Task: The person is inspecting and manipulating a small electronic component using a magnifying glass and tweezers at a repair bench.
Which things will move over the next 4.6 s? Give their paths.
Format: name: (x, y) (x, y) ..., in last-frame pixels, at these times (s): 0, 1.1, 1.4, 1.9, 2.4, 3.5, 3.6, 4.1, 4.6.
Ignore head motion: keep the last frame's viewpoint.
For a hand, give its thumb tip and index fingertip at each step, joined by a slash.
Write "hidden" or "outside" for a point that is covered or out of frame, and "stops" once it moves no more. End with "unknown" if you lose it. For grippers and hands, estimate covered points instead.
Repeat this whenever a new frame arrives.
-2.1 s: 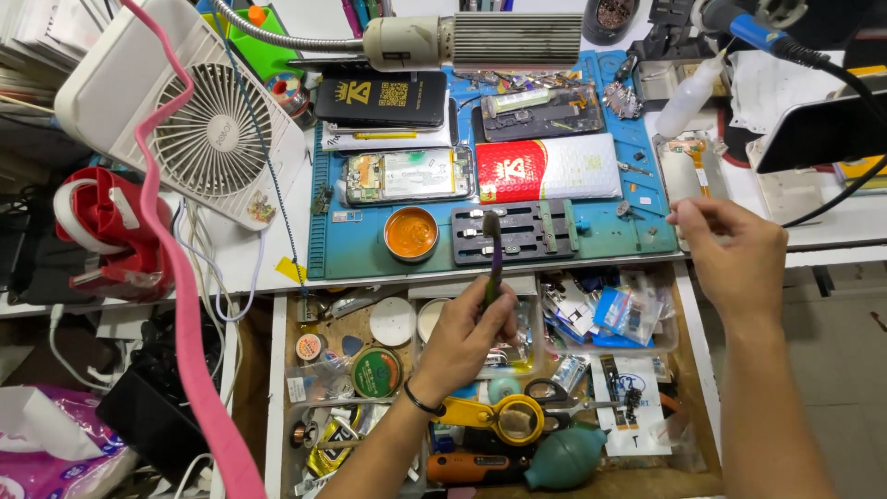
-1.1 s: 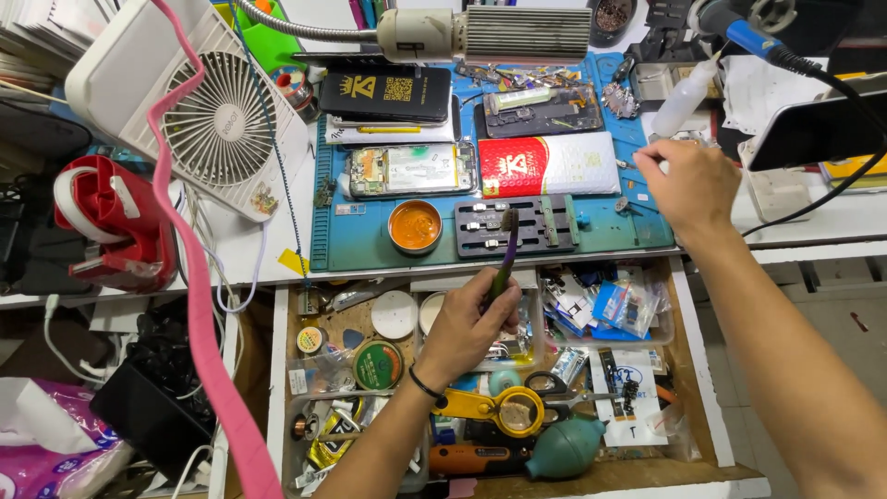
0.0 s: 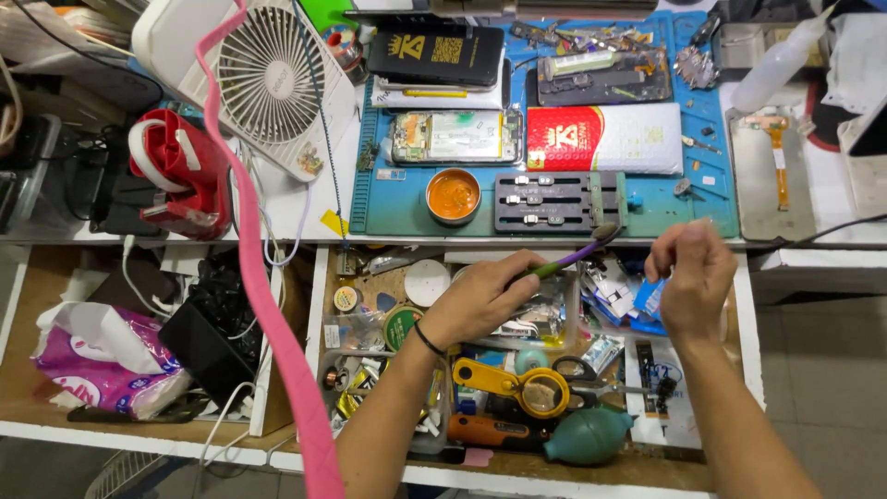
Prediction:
purple and green toothbrush: (561, 263) (586, 327) stops
small green circuit board: (367, 154) (367, 154) hidden hidden hidden (588, 271) (591, 273) (592, 284) (595, 285)
left hand: (535, 280)/(545, 274) (364, 164)/(353, 137) (372, 158)/(361, 155) (349, 155)/(340, 149) (350, 154)/(356, 169) (587, 289)/(585, 290) (588, 291)/(586, 292) (574, 282)/(573, 290) (578, 282)/(576, 297)
right hand: (696, 224)/(664, 260) (680, 242)/(690, 219) (679, 241)/(682, 224) (675, 239)/(674, 224) (676, 239)/(672, 228) (602, 288)/(597, 302) (602, 286)/(599, 310) (616, 282)/(606, 319) (620, 278)/(608, 315)

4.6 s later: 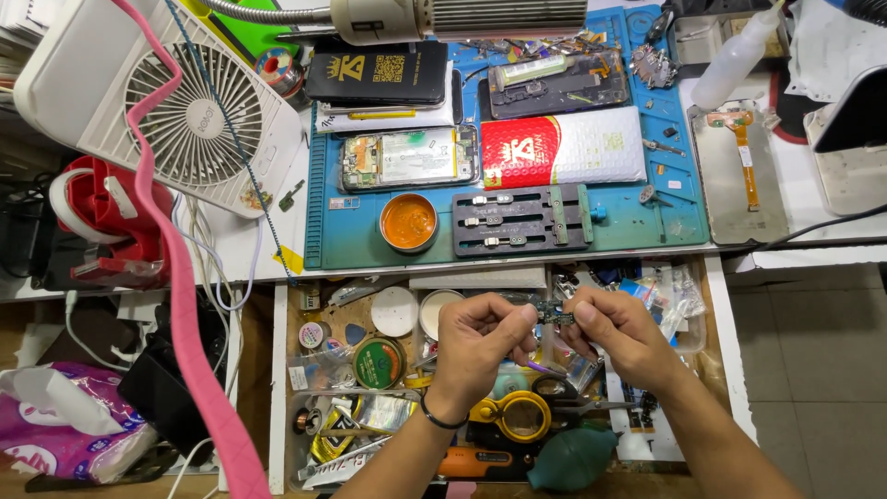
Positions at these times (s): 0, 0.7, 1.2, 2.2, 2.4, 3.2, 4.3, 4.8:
small green circuit board: (553, 313) (560, 315) (571, 326) (559, 321) (559, 319) (557, 320) (562, 327) (536, 303)
left hand: (536, 310)/(536, 325) (544, 328)/(545, 314) (557, 345)/(559, 333) (532, 333)/(540, 343) (529, 335)/(539, 346) (533, 334)/(539, 337) (569, 350)/(557, 341) (515, 291)/(521, 293)
right hand: (578, 304)/(570, 343) (585, 305)/(578, 331) (595, 309)/(582, 323) (586, 321)/(571, 316) (586, 324)/(572, 317) (586, 324)/(573, 315) (568, 318)/(571, 340) (551, 314)/(548, 325)

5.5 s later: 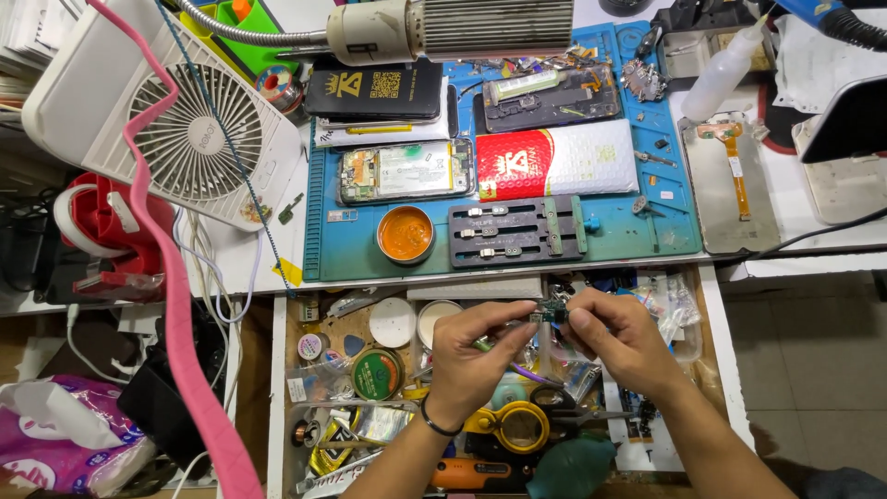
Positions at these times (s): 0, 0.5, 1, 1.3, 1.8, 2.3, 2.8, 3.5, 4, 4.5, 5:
small green circuit board: (550, 310) (552, 308) (552, 311) (551, 309) (550, 309) (552, 308) (550, 310) (549, 325) (550, 332) (550, 333) (563, 332)
left hand: (535, 329)/(533, 306) (534, 329)/(535, 307) (532, 327)/(535, 307) (531, 326)/(535, 303) (530, 328)/(530, 303) (525, 328)/(533, 301) (527, 328)/(533, 305) (527, 326)/(535, 326) (526, 326)/(535, 346) (525, 329)/(534, 346) (555, 352)/(557, 363)
right hand: (572, 314)/(571, 340) (577, 312)/(570, 338) (577, 314)/(572, 344) (575, 317)/(570, 342) (572, 317)/(566, 338) (574, 315)/(568, 341) (570, 319)/(565, 339) (574, 318)/(575, 354) (573, 320)/(582, 362) (574, 320)/(576, 362) (574, 316)/(584, 345)

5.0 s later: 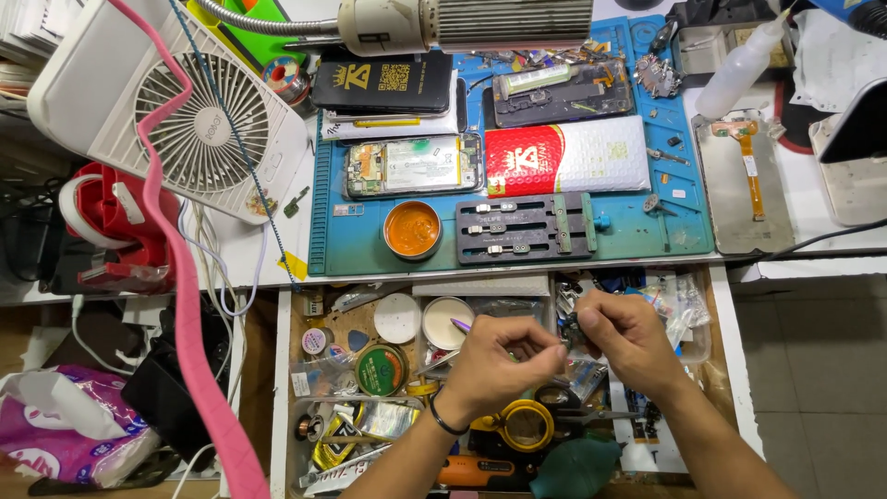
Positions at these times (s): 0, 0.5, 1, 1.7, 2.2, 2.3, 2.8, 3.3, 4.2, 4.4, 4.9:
small green circuit board: (571, 330) (556, 333) (551, 317) (555, 316) (563, 330) (563, 329) (561, 330) (559, 329) (559, 333) (559, 334) (555, 324)
left hand: (563, 351)/(564, 361) (549, 326)/(549, 323) (529, 318)/(534, 334) (535, 322)/(537, 334) (532, 328)/(544, 322) (529, 330)/(542, 322) (533, 329)/(542, 321) (528, 326)/(539, 320) (522, 333)/(540, 328) (527, 336)/(545, 337) (540, 336)/(538, 338)
right hand: (583, 314)/(592, 343) (562, 323)/(564, 355) (573, 330)/(567, 351) (577, 327)/(584, 357) (586, 316)/(570, 334) (586, 318)/(568, 332) (585, 317)/(566, 334) (584, 320)/(565, 335) (582, 321)/(557, 323) (580, 321)/(552, 325) (585, 318)/(586, 355)

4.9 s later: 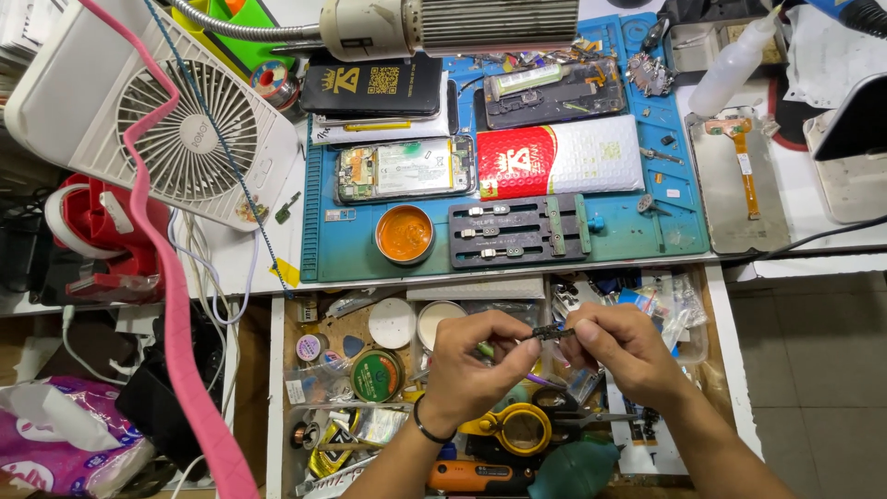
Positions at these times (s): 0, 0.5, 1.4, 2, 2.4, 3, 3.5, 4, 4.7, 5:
left hand: (534, 344)/(533, 346) (534, 342)/(524, 352) (530, 341)/(520, 358) (528, 342)/(518, 356) (531, 345)/(517, 359) (532, 350)/(518, 364) (532, 348)/(519, 362) (530, 347)/(518, 361) (536, 350)/(525, 357) (537, 351)/(526, 358)
right hand: (580, 325)/(582, 362) (576, 330)/(579, 368) (561, 346)/(568, 363) (574, 340)/(568, 350) (572, 345)/(570, 355) stops

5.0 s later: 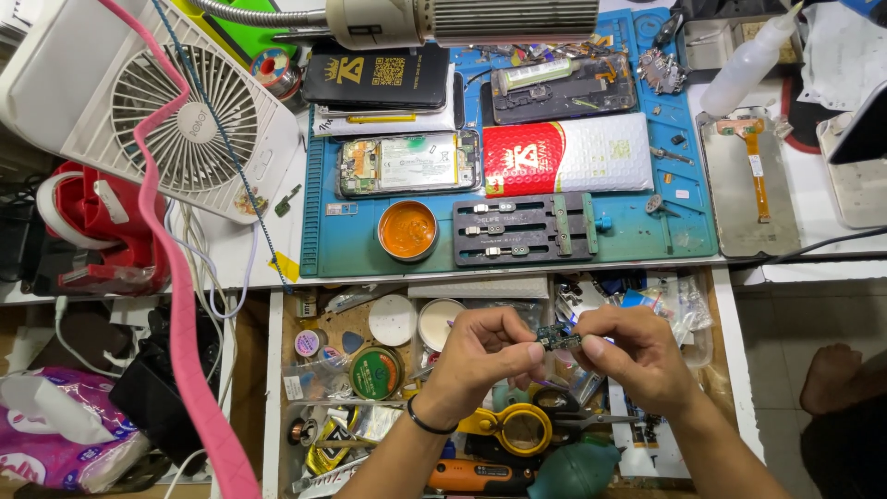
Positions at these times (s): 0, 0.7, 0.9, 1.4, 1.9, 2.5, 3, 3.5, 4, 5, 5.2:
small green circuit board: (559, 338) (552, 324) (556, 320) (559, 331) (552, 323) (559, 327) stops
left hand: (543, 350)/(532, 357) (539, 334)/(535, 343) (551, 335)/(534, 348) (530, 320)/(534, 303) (530, 320)/(530, 327) (532, 327)/(541, 324) (532, 328)/(543, 326) (532, 330)/(544, 327) (531, 324)/(543, 317) (534, 330)/(546, 321) (536, 330)/(545, 323)
right hand: (587, 344)/(576, 358) (573, 333)/(551, 321) (569, 322)/(549, 311) (570, 318)/(563, 342) (564, 334)/(562, 357) (579, 331)/(569, 350) (580, 324)/(578, 356) (578, 322)/(578, 357) (580, 327)/(578, 355) (578, 323)/(576, 356) (576, 319)/(579, 356)

